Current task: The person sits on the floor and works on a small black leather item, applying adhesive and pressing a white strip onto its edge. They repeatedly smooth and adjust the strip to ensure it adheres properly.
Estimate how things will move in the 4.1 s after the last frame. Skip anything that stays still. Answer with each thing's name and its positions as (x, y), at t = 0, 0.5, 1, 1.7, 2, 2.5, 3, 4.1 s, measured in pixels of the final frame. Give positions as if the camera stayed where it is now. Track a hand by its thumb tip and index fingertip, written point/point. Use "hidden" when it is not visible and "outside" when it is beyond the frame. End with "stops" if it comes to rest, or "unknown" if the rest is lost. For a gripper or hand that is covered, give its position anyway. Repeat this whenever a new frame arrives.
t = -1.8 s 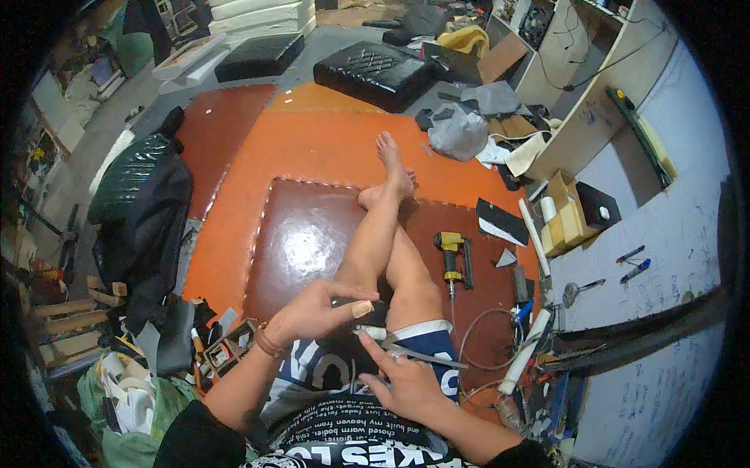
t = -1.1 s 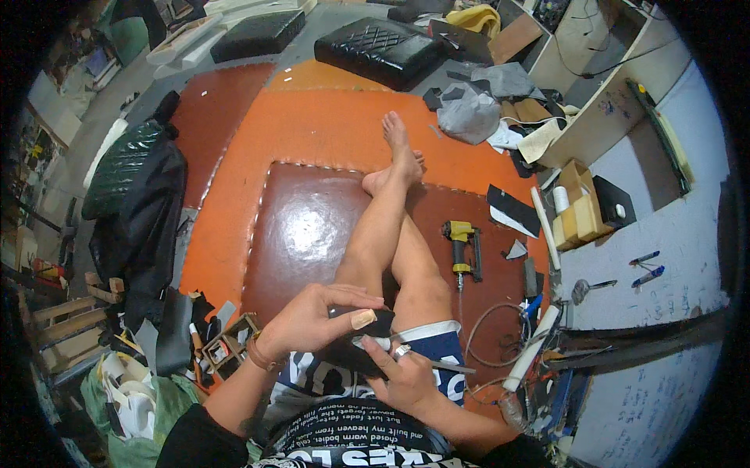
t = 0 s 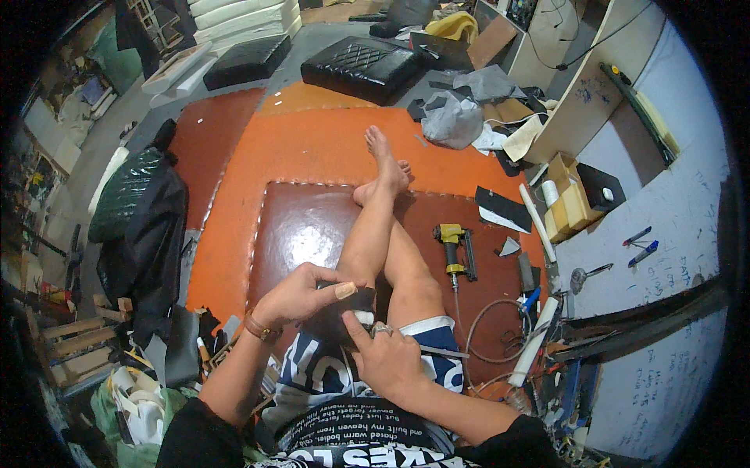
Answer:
small black leather item with white edge: (343, 314) (341, 315) (346, 331) (349, 334) (352, 335) (356, 335) (351, 332) (356, 325)
left hand: (353, 293)/(360, 287) (355, 293)/(360, 288) (356, 319)/(365, 305) (363, 353)/(358, 318) (362, 358)/(361, 313) (359, 355)/(367, 315) (365, 317)/(372, 295) (362, 287)/(369, 282)
right hand: (353, 350)/(346, 312) (350, 348)/(344, 308) (361, 379)/(350, 338) (363, 390)/(360, 361) (359, 392)/(357, 366) (350, 396)/(354, 375) (353, 381)/(339, 360) (343, 379)/(353, 328)

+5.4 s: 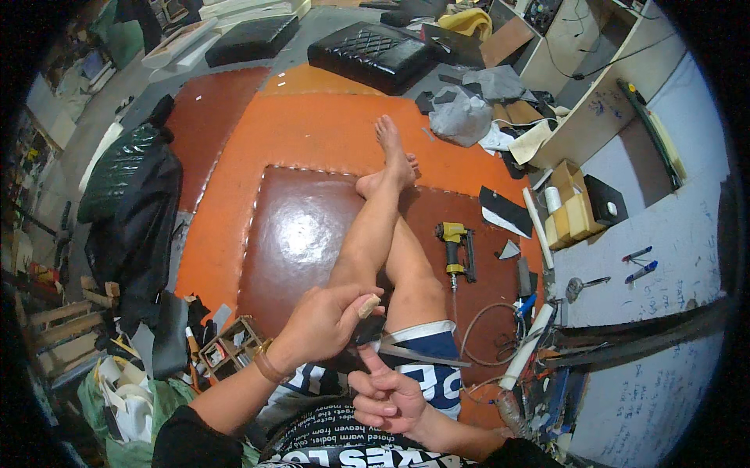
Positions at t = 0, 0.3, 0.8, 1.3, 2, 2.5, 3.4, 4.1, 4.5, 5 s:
small black leather item with white edge: (364, 331) (363, 331) (361, 337) (351, 339) (356, 343) (353, 358) (363, 357) (361, 341) (366, 341) (375, 343)
left hand: (368, 297)/(373, 294) (373, 302)/(380, 292) (373, 315)/(382, 305) (364, 311)/(378, 303) (377, 310)/(388, 300) (375, 344)/(375, 338) (384, 355)/(367, 346) (368, 328)/(379, 314) (378, 315)/(391, 300) (401, 319)/(385, 324)
right hand: (378, 377)/(354, 336) (369, 378)/(347, 342) (379, 363)/(356, 346) (371, 379)/(362, 359) (358, 374)/(373, 356) (371, 374)/(379, 360) (367, 374)/(364, 361) (373, 346)/(383, 328) (383, 332)/(389, 317) (394, 352)/(392, 346)

